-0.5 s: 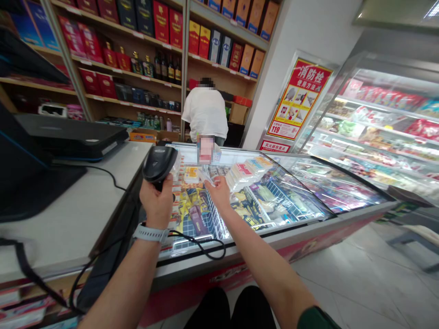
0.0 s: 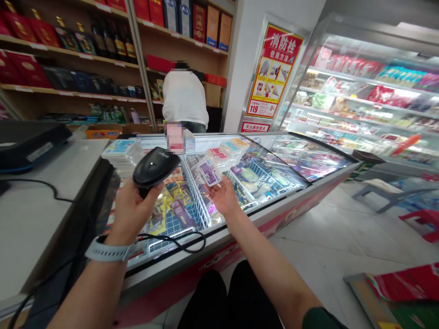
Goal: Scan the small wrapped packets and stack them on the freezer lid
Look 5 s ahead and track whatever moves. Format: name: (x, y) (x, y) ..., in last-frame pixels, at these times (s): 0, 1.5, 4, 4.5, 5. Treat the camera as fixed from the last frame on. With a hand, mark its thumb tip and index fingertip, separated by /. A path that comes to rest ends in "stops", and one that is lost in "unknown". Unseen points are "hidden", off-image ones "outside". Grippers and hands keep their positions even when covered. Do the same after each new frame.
black barcode scanner: (156, 169) (183, 187) hidden (103, 162) (152, 169)
purple-label wrapped packet: (209, 172) (214, 171) (218, 151) stops
yellow-label wrapped packet: (161, 167) (161, 167) (159, 165) (169, 169) (205, 170)
left hand: (161, 185)/(155, 176) (178, 200)/(178, 191) unknown
right hand: (222, 175)/(214, 178) (227, 174)/(218, 178) (147, 174)/(171, 167) (167, 180)/(179, 170) (209, 185)/(217, 171)

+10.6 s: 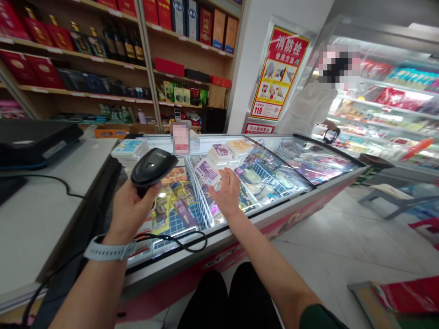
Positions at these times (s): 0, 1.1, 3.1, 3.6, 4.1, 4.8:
black barcode scanner: hidden (180, 183) hidden hidden (61, 170) (53, 174)
purple-label wrapped packet: (207, 171) (208, 170) (224, 185) (223, 183) stops
right hand: (212, 185)/(218, 172) (212, 183)/(220, 170) (224, 193)/(233, 187) (221, 191)/(231, 185) (177, 173)/(182, 174) (132, 151)/(138, 157)

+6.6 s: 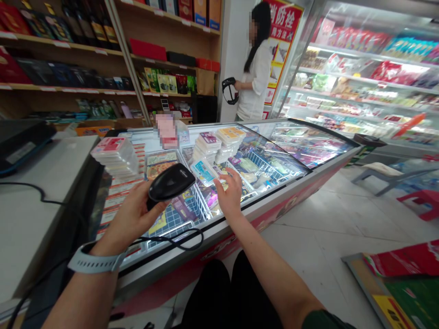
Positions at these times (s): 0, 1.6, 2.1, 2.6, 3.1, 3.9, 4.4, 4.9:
black barcode scanner: (170, 184) (47, 170) (19, 178) outside outside (47, 172) (54, 170) (100, 175)
blue-label wrapped packet: (203, 172) (217, 173) (215, 173) (215, 173) (215, 173) (215, 173) (215, 173) hidden
red-label wrapped packet: (110, 145) (110, 145) (110, 145) (110, 145) (111, 146) (147, 157) (144, 157) (175, 160)
stack of wrapped packets: (120, 163) (120, 163) (120, 163) (120, 163) (119, 163) (151, 173) (144, 172) (144, 172)
left hand: (168, 200)/(167, 188) (85, 177)/(71, 170) unknown
right hand: (216, 180)/(217, 179) (227, 173)/(228, 176) (195, 174)/(196, 173) (107, 181)/(144, 165) (114, 181)/(143, 166) (153, 186)/(172, 172) (143, 170)/(163, 159) (184, 176)/(193, 159)

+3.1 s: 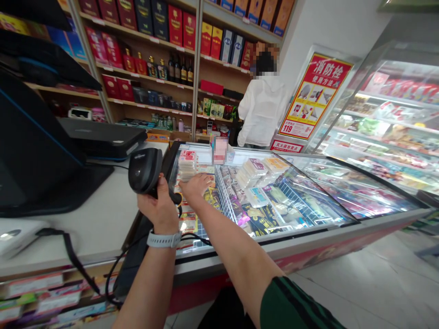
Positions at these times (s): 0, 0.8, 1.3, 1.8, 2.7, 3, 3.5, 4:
black barcode scanner: (145, 171) (170, 169) (172, 169) (192, 178) (224, 191) stops
red-label wrapped packet: (188, 156) (213, 170) (214, 171) (237, 178) (251, 187) stops
stack of wrapped packets: (187, 169) (211, 183) (216, 182) stops
left hand: (163, 179)/(158, 175) (182, 178)/(176, 172) (185, 178)/(177, 172) unknown
right hand: (180, 182)/(200, 175) (208, 194)/(222, 186) (209, 180)/(222, 174) (238, 192)/(247, 180) (250, 199)/(258, 189) stops

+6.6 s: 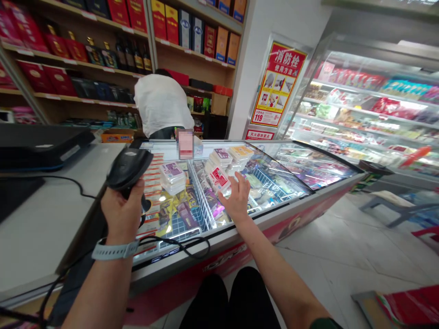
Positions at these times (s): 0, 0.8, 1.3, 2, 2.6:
black barcode scanner: (129, 169) (183, 187) (185, 188) (185, 188) (176, 182)
red-label wrapped packet: (219, 177) (216, 179) (216, 180) (216, 180) (230, 180)
left hand: (149, 181)/(142, 175) (181, 202)/(180, 192) (184, 202)/(182, 193) (184, 203)/(182, 192) (179, 198)/(175, 186)
right hand: (221, 190)/(228, 178) (218, 192)/(225, 180) (218, 191)/(224, 180) (218, 192)/(225, 180) (229, 188)/(238, 181)

